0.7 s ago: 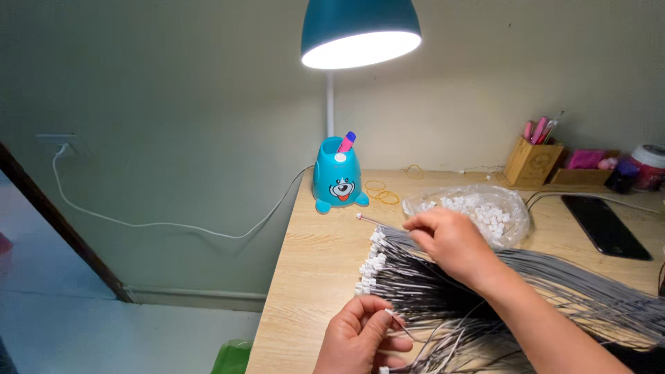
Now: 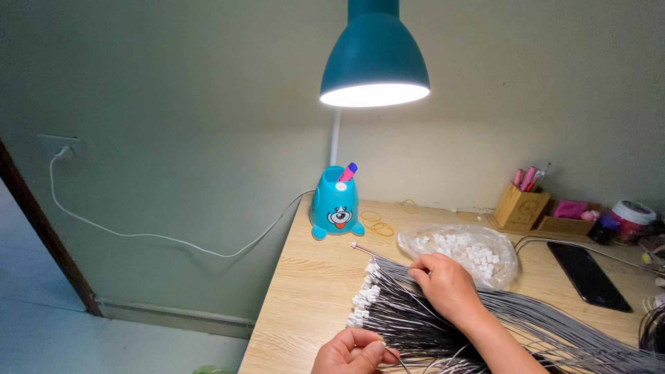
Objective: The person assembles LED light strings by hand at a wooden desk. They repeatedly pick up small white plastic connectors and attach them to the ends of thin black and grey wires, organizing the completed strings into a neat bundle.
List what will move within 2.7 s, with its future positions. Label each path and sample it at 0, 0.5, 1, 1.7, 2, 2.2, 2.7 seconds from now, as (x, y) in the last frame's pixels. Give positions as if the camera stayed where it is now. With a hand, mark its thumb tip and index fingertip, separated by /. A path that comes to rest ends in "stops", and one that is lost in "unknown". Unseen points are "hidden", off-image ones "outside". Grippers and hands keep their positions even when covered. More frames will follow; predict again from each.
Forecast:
single thin grey wire: (407, 269) (414, 327) (399, 352) (401, 354) (401, 352) (398, 354) (397, 357)
right hand: (414, 271)/(415, 277) (420, 331)/(421, 334) (408, 358)/(405, 364) (412, 356)/(413, 369) (412, 353)/(415, 365) (407, 356)/(410, 366) (403, 360)/outside

